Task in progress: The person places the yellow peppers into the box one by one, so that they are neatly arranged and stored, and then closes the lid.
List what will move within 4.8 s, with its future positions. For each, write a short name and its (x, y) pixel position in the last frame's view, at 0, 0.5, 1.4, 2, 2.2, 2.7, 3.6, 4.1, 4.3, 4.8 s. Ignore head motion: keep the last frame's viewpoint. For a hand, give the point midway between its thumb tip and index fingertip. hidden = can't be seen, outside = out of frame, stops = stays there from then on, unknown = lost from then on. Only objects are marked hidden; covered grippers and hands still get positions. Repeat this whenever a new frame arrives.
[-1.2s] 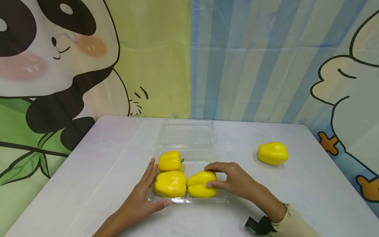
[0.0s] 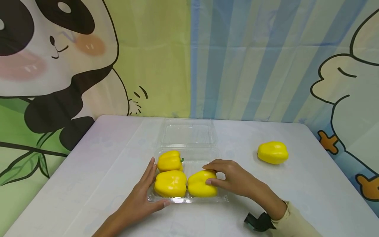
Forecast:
right hand: (203, 178) (213, 169) (234, 163) (248, 157) (251, 156) (260, 153) (273, 142) (272, 148) (272, 148) (269, 148)

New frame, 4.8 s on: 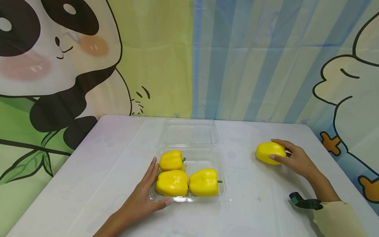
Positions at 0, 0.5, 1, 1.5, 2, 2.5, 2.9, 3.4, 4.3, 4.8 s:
yellow bell pepper: (271, 153) (265, 152) (258, 152) (252, 151) (244, 149) (233, 153) (227, 152) (218, 151) (206, 155) (203, 158)
right hand: (271, 148) (265, 148) (259, 147) (252, 146) (245, 145) (233, 149) (227, 149) (219, 149) (205, 151) (202, 154)

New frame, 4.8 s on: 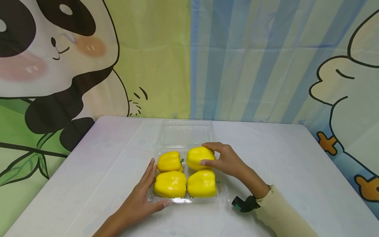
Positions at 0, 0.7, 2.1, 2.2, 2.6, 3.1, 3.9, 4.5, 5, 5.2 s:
right hand: (200, 155) (198, 157) (198, 158) (198, 158) (198, 158) (203, 147) (218, 132) (216, 132) stops

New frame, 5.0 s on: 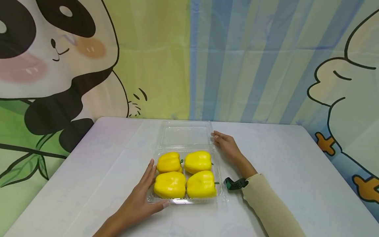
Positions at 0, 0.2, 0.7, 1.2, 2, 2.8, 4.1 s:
right hand: (214, 134) (214, 134) (213, 132) (214, 129) (217, 126) (222, 130) (225, 150)

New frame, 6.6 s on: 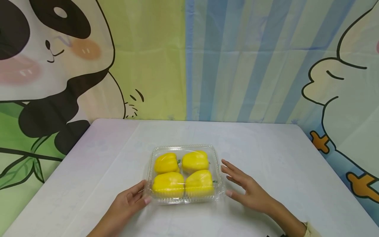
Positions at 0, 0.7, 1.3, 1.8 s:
left hand: (146, 189) (147, 197) (149, 198) (149, 199)

